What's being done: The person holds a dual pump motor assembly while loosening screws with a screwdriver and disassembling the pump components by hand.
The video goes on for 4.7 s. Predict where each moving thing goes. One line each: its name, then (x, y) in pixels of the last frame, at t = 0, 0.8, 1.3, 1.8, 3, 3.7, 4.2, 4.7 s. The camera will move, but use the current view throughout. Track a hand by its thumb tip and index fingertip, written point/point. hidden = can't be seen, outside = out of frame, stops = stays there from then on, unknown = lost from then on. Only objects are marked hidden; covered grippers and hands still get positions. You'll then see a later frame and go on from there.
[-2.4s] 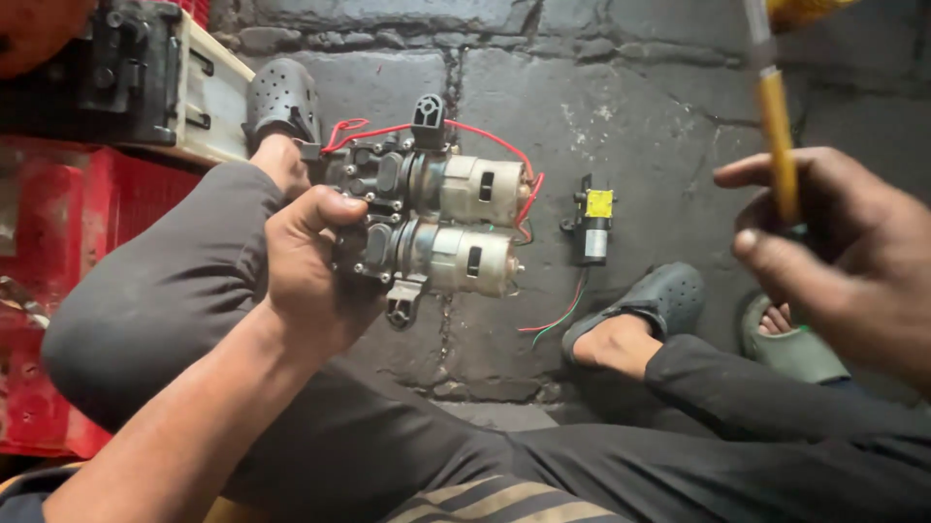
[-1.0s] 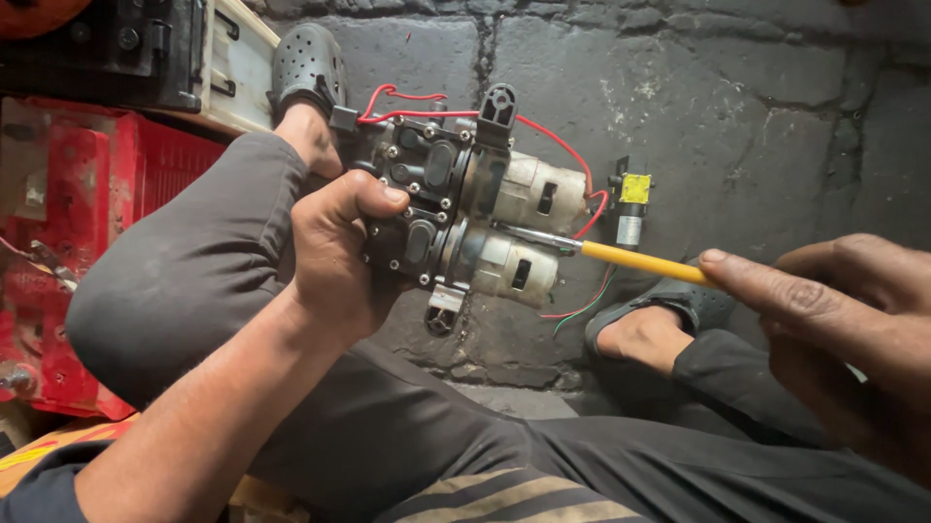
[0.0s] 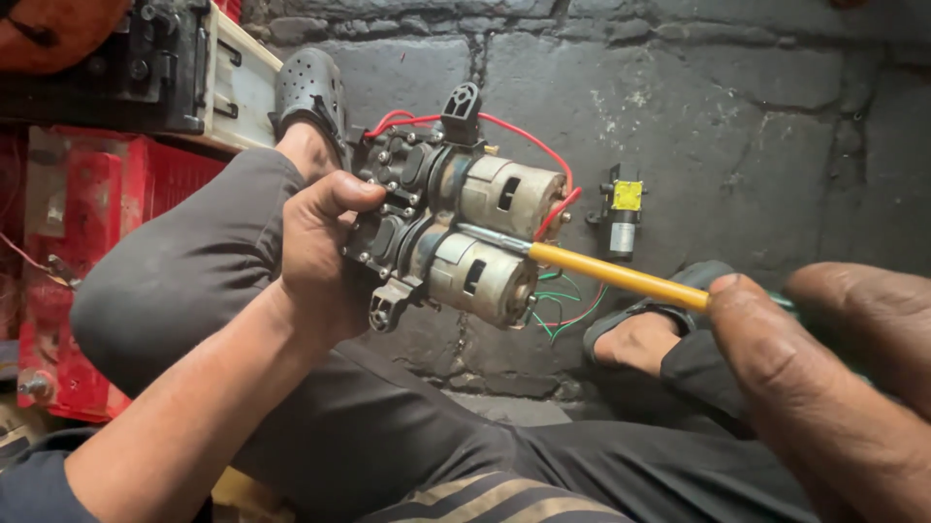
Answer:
dual pump motor assembly: (448, 218) (446, 213) (447, 214) (434, 218) (436, 232) stops
yellow screwdriver with green handle: (640, 282) (636, 266) (637, 268) (767, 154) (706, 228) (695, 225) stops
left hand: (374, 185)/(443, 183) (374, 185)/(422, 176) (374, 185)/(423, 189) (358, 182)/(426, 182) (355, 194)/(424, 190) (356, 193)/(426, 188) (355, 191)/(425, 186) (356, 191)/(418, 183)
right hand: (728, 351)/(718, 286) (707, 372)/(702, 265) (745, 288)/(693, 253) (826, 247)/(834, 191) (781, 291)/(765, 226) (771, 290)/(753, 228) (769, 291)/(753, 225) (770, 286)/(757, 222)

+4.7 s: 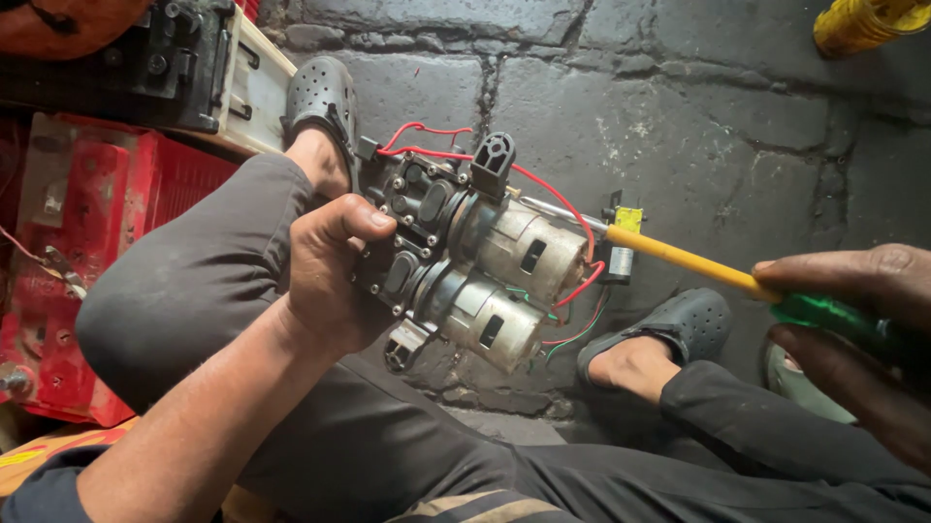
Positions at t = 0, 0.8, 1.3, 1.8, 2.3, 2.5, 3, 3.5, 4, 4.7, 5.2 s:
yellow screwdriver with green handle: (706, 267) (680, 291) (657, 328) (677, 307) (686, 309) (675, 300) (673, 266) (660, 255) (671, 240) (662, 277) (663, 279)
left hand: (383, 214)/(444, 210) (395, 253)/(420, 228) (461, 270)/(473, 246) (459, 274)/(465, 240) (447, 276)/(448, 246) (439, 262)/(443, 240) (430, 231)/(454, 234) (428, 216)/(458, 223) (436, 205)/(470, 225) (440, 205)/(472, 223) (441, 206)/(478, 225)
right hand: (780, 335)/(770, 271) (736, 342)/(755, 296) (730, 361)/(717, 340) (751, 331)/(737, 313) (752, 345)/(751, 320) (747, 335)/(756, 300) (739, 310)/(760, 275) (718, 306)/(739, 270) (736, 279)/(767, 260) (713, 330)/(728, 292) (741, 312)/(737, 292)

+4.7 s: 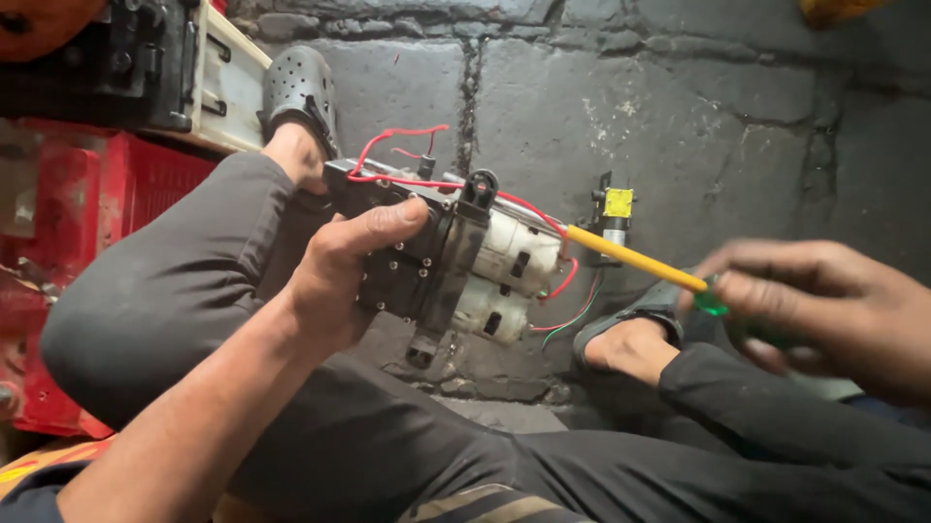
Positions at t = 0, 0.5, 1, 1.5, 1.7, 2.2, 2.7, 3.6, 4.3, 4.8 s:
dual pump motor assembly: (451, 256) (446, 255) (454, 249) (451, 246) (448, 257) (447, 257) (442, 259) (488, 268) (569, 294) (494, 309)
yellow screwdriver with green handle: (647, 263) (648, 265) (664, 248) (661, 242) (658, 256) (648, 277) (642, 255) (831, 170) (664, 262) (734, 261)
left hand: (410, 205)/(446, 221) (409, 207)/(452, 222) (416, 201)/(455, 217) (412, 199)/(455, 220) (412, 206)/(459, 226) (414, 212)/(455, 224) (404, 208)/(453, 229) (415, 197)/(505, 206) (533, 256)/(589, 278) (460, 298)/(571, 321)
right hand: (700, 316)/(715, 275) (728, 296)/(724, 275) (715, 299)/(744, 239) (720, 299)/(747, 238) (728, 296)/(737, 239) (710, 323)/(694, 281) (717, 314)/(711, 266) (770, 314)/(778, 254) (633, 379)/(652, 338) (748, 378)/(738, 320)

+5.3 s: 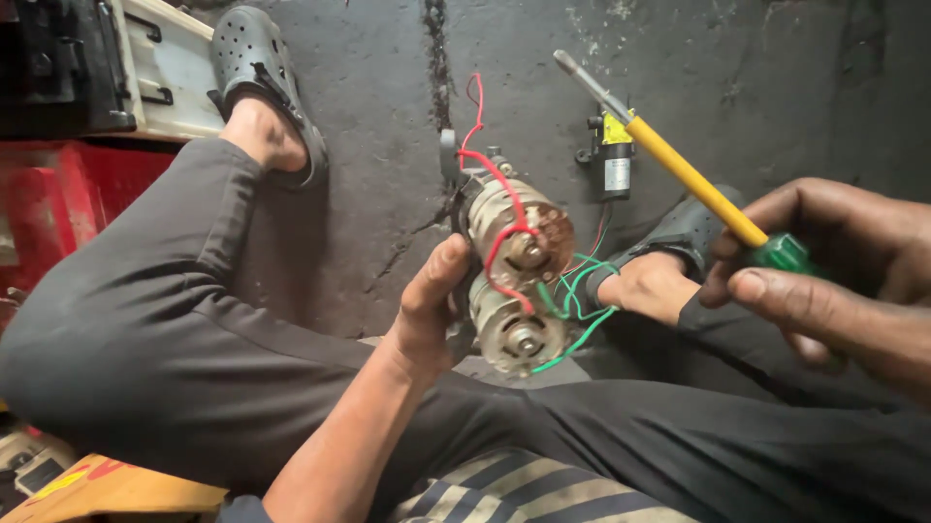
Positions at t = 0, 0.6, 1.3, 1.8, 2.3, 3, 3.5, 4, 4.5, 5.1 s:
dual pump motor assembly: (512, 264) (538, 228) (571, 287) (525, 294) (547, 275) (428, 206) (402, 146) (403, 157) (487, 117) (471, 114)
yellow screwdriver with green handle: (708, 193) (691, 194) (681, 206) (663, 218) (650, 200) (471, 126) (492, 91) (491, 96) (721, 31) (704, 50)
left hand: (453, 248)/(529, 239) (484, 276)/(534, 244) (482, 316)/(554, 265) (468, 284)/(565, 273) (494, 315)/(526, 232) (428, 235)/(403, 176) (358, 156)/(393, 164) (358, 175)/(393, 156) (493, 168)/(452, 112) (483, 153)/(443, 114)
right hand: (752, 279)/(741, 251) (730, 267)/(719, 249) (724, 281)/(709, 257) (698, 296)/(693, 276) (629, 228)/(599, 261) (482, 173)/(427, 174) (478, 168)/(428, 153) (483, 151)/(437, 143) (681, 24)/(663, 48) (667, 49)/(653, 71)

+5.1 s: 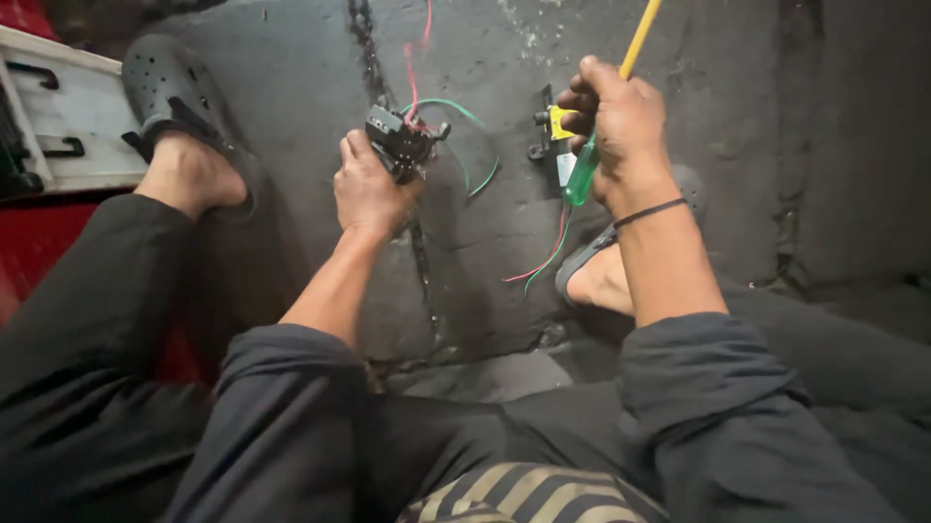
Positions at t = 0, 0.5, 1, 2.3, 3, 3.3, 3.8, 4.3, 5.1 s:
dual pump motor assembly: (400, 141) (366, 120) (242, 110) (152, 196) (186, 208) (182, 212) (173, 212) (213, 231) (217, 209)
yellow screwdriver with green handle: (628, 61) (526, 123) (482, 130) (435, 339) (447, 309) (459, 304) (449, 315) (487, 302) (474, 261)
left hand: (420, 180)/(370, 145) (358, 124)/(361, 141) (217, 119)/(244, 140) (115, 236)/(200, 217) (144, 242)/(218, 228) (144, 244)/(217, 231) (138, 241)/(212, 234) (194, 258)/(233, 254) (203, 232)/(239, 240)
right hand: (589, 63)/(579, 85) (490, 131)/(485, 145) (441, 146)/(439, 131) (506, 439)/(476, 326) (537, 378)/(488, 302) (569, 352)/(496, 298) (541, 369)/(486, 309) (560, 342)/(551, 254) (569, 266)/(574, 238)

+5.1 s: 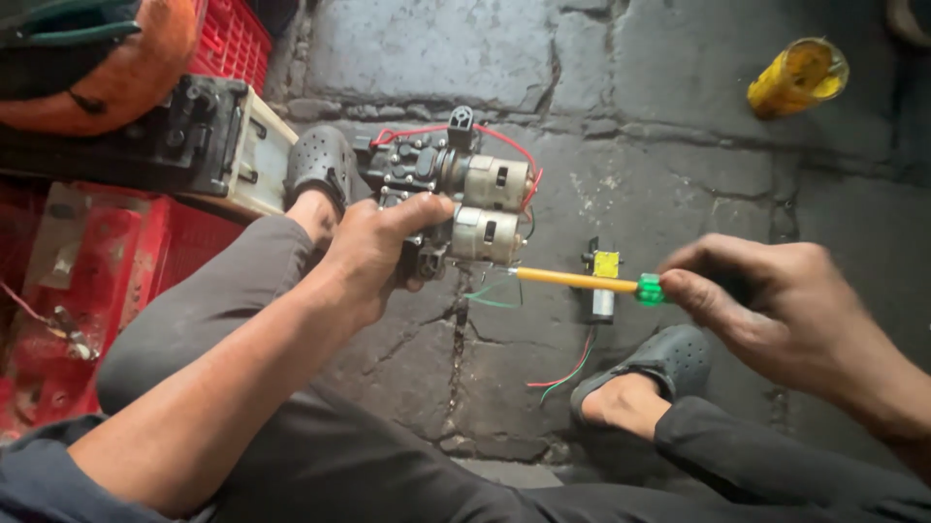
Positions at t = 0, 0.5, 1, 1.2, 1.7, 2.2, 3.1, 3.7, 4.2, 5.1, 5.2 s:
dual pump motor assembly: (451, 196) (447, 184) (438, 189) (434, 189) (438, 191) (435, 190) (458, 200) (455, 204) (445, 201) stops
yellow screwdriver with green handle: (596, 283) (601, 276) (602, 283) (598, 281) (605, 273) (607, 283) (615, 298) (617, 283) (610, 275) (612, 262) (613, 264)
left hand: (443, 204)/(445, 223) (436, 194)/(441, 211) (429, 200)/(433, 217) (425, 198)/(431, 213) (424, 196)/(432, 220) (424, 197)/(424, 225) (444, 207)/(436, 234) (445, 208)/(436, 238) (437, 204)/(429, 234) stops
right hand: (670, 298)/(677, 278) (665, 309)/(684, 262) (670, 314)/(689, 268) (671, 307)/(689, 278) (676, 298)/(684, 259) (672, 327)/(689, 282) (685, 317)/(675, 287) (682, 306)/(699, 275) (681, 303)/(698, 264) (719, 265)/(722, 239) (717, 265)/(721, 235)

